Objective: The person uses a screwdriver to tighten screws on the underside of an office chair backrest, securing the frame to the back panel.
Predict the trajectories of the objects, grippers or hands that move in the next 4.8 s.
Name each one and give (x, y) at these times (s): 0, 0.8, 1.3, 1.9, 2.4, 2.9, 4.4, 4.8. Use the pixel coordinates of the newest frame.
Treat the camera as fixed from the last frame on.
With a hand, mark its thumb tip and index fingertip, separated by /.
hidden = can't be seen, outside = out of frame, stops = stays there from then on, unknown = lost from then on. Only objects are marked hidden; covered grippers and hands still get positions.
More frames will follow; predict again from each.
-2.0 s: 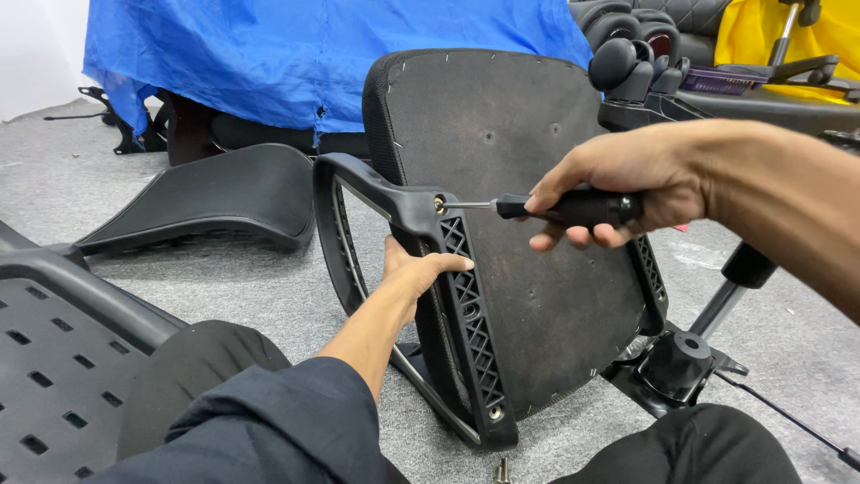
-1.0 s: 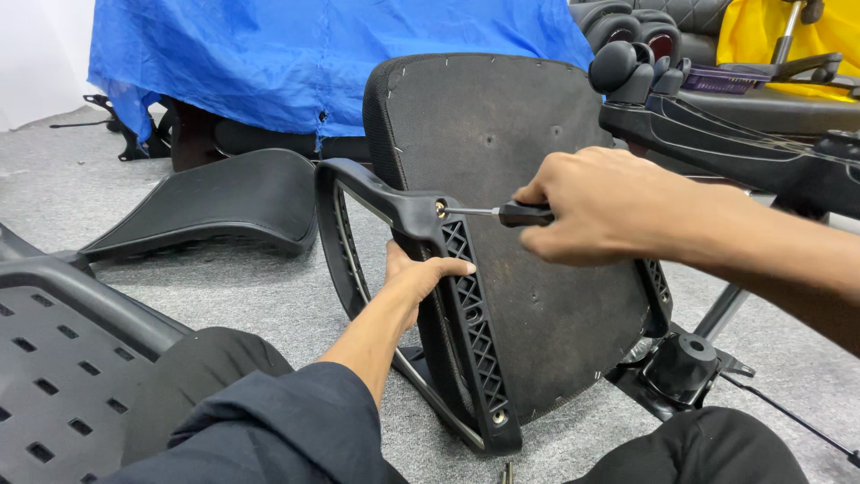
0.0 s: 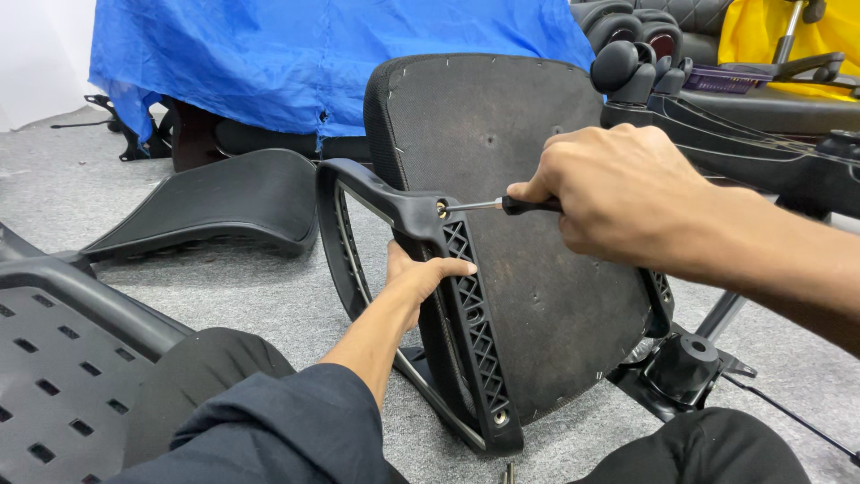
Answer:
black-handled screwdriver: (529, 204) (537, 180) (541, 176) (534, 179) (537, 178) (538, 191) (546, 193) (546, 190)
right hand: (563, 200)/(535, 198) (556, 167)/(576, 150) (527, 185)/(540, 164) (545, 147)/(562, 206) (547, 184)/(547, 165) (545, 171)/(552, 163) (558, 166)/(574, 187) (561, 208)/(559, 171)

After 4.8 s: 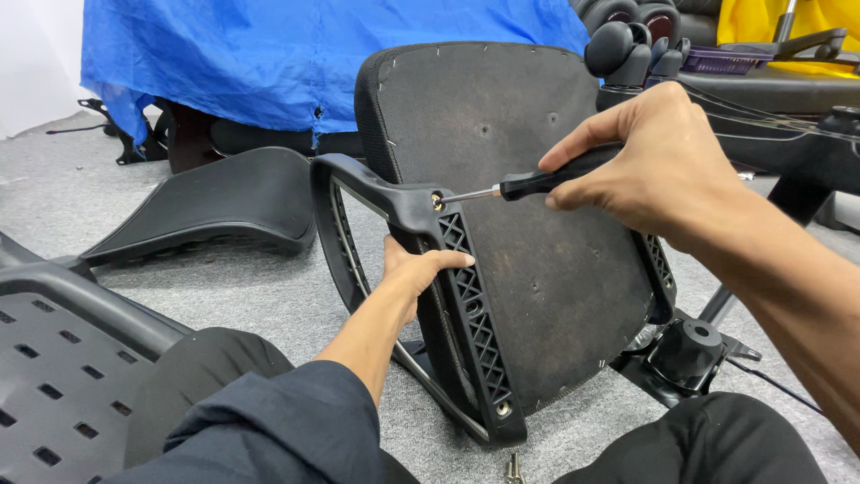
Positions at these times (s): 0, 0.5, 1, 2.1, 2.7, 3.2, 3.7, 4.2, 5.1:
right hand: (555, 200)/(553, 162) (558, 128)/(573, 172) (543, 168)/(562, 155) (548, 149)/(572, 148) (543, 156)/(570, 128) (555, 148)/(561, 151) (561, 196)/(544, 165) (549, 159)/(571, 171) (550, 151)/(569, 173)

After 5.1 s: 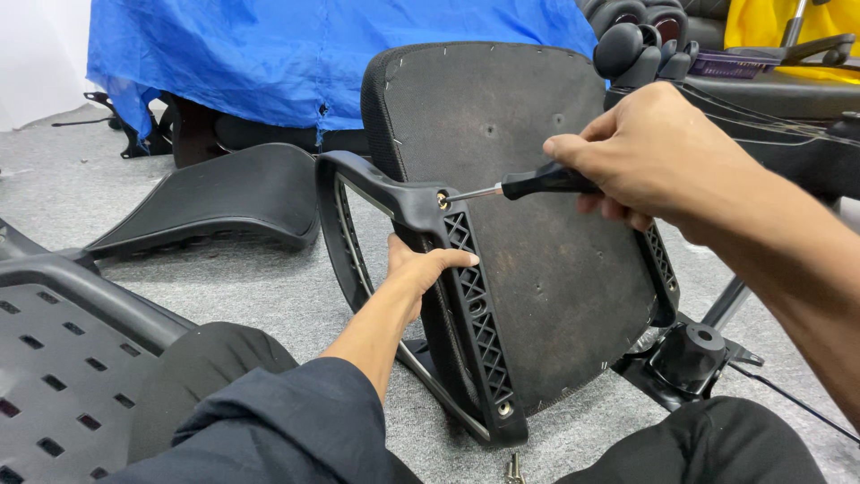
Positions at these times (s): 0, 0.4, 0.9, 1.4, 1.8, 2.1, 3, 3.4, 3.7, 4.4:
black-handled screwdriver: (540, 180) (534, 169) (558, 167) (526, 174) (529, 175) (538, 189) (538, 162) (540, 177) (536, 163) (539, 172)
right hand: (557, 149)/(575, 172) (543, 172)/(544, 142) (541, 189)/(607, 138) (536, 167)/(552, 147) (528, 204)/(511, 152) (566, 119)/(593, 162) (517, 196)/(545, 59) (557, 148)/(572, 147) (549, 174)/(553, 144) (552, 140)/(575, 156)

